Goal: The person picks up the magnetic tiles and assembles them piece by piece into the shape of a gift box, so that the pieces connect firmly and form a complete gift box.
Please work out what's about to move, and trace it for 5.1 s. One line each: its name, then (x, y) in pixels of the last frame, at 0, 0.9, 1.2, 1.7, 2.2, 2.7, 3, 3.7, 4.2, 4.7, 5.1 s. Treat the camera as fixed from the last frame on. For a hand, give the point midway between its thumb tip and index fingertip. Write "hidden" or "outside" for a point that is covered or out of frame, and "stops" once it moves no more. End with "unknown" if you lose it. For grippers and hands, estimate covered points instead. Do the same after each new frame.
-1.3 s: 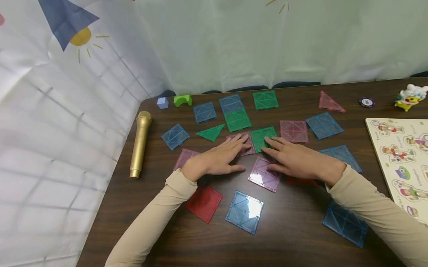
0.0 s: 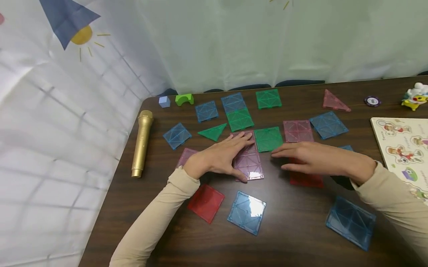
red square magnetic tile: (306, 176) (273, 168) (276, 170) stops
pink square magnetic tile: (298, 131) (298, 131) (296, 129) (292, 139) (300, 141) stops
blue square magnetic tile: (346, 150) (346, 150) (346, 150) (346, 150) (346, 150) (334, 164) (309, 168) (298, 165) (306, 170) stops
pink square magnetic tile: (189, 158) (189, 158) (189, 158) (189, 158) (189, 158) (189, 158) (189, 158) (189, 158) (195, 160) (219, 155) (221, 152)
right hand: (270, 164) (259, 172) (281, 148) (290, 152) (311, 147) (326, 173) (299, 174) (269, 163) (274, 165) (275, 165) unknown

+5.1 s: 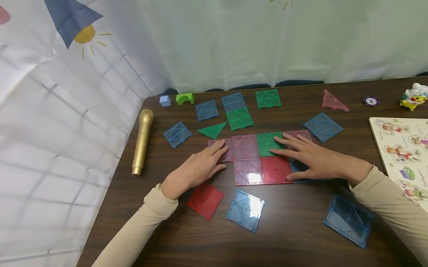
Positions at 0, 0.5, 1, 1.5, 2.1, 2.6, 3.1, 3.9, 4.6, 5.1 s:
red square magnetic tile: (205, 200) (208, 198) (223, 173) stops
blue square magnetic tile: (245, 211) (245, 211) (245, 211) (247, 210) (252, 201) stops
blue square magnetic tile: (349, 221) (349, 221) (349, 221) (349, 221) (349, 221) (348, 220) (315, 221) (292, 211) (283, 200) (284, 199)
left hand: (220, 159) (208, 201) (224, 174) (240, 203) (254, 199) unknown

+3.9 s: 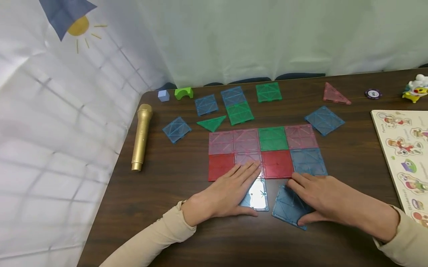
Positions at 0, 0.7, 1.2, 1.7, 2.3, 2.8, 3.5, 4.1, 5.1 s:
blue square magnetic tile: (293, 206) (285, 194) stops
green square magnetic tile: (240, 113) (240, 113) (240, 113) (241, 113) (240, 119) (242, 119) (245, 120) stops
blue square magnetic tile: (233, 96) (233, 96) (233, 96) (234, 96) (238, 101) (240, 101) (241, 100) (242, 100) (235, 97)
green square magnetic tile: (269, 92) (269, 92) (269, 92) (269, 92) (269, 92) (268, 91) (268, 116) (274, 118) (274, 118)
left hand: (255, 193) (256, 193) (253, 186) (243, 126) (241, 138) (243, 137) unknown
right hand: (288, 209) (268, 202) (270, 152) (269, 152) (270, 139) (259, 106) (258, 137) unknown

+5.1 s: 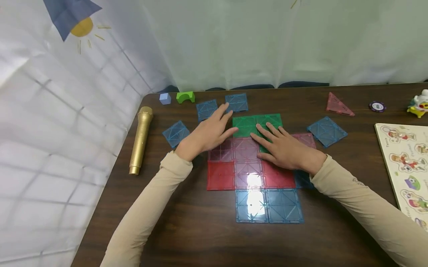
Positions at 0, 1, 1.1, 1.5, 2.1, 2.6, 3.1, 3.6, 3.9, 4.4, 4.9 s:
pink square magnetic tile: (221, 151) (221, 151) (221, 151) (221, 151) (225, 152) (226, 149) (228, 147) (232, 146) stops
red square magnetic tile: (221, 176) (221, 176) (221, 176) (221, 176) (222, 178) (224, 175) (226, 175) (229, 174) stops
blue square magnetic tile: (251, 205) (251, 205) (251, 205) (251, 205) (251, 205) (251, 205) (251, 205) (251, 205) (251, 205) (250, 209) (250, 191)
blue square magnetic tile: (284, 205) (284, 205) (284, 205) (284, 205) (284, 205) (284, 205) (284, 205) (284, 205) (282, 210) (278, 215) hidden
blue square magnetic tile: (327, 131) (337, 130) (337, 130) (341, 133) stops
left hand: (229, 121) (232, 178) unknown
right hand: (249, 146) (311, 136) (307, 138) (259, 178) unknown

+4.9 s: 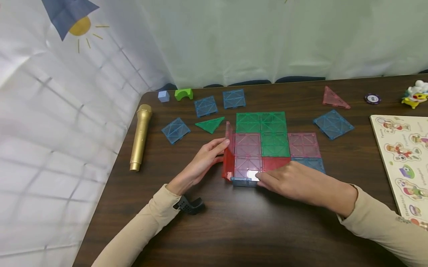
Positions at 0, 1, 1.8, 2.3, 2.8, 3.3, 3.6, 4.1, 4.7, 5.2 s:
pink square magnetic tile: (304, 145) (304, 145) (304, 145) (304, 145) (300, 138) (293, 138) stops
blue square magnetic tile: (310, 165) (310, 165) (310, 165) (309, 173) (306, 167) (298, 165) stops
left hand: (222, 141) (225, 142) (225, 141) (226, 141) (226, 141) (226, 141) (224, 136) (225, 113) (223, 111) (229, 118)
right hand: (257, 188) (262, 189) (308, 149) (316, 135) (305, 129) (289, 128) (288, 116) (286, 103) (290, 104) (284, 116)

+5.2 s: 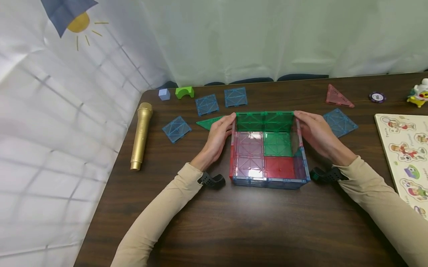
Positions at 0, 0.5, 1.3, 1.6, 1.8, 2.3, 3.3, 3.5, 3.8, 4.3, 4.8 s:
blue square magnetic tile: (340, 122) (340, 122) (340, 122) (335, 124) (335, 123) (327, 114) (280, 131) (281, 132) (282, 133) (285, 133) (285, 129)
left hand: (231, 116) (231, 118) (232, 119) (233, 120) (232, 120) (232, 120) (232, 120) (232, 119) (231, 119) (229, 104) (233, 96)
right hand: (287, 115) (283, 115) (309, 106) (332, 116) (334, 120) (320, 112) (274, 134) stops

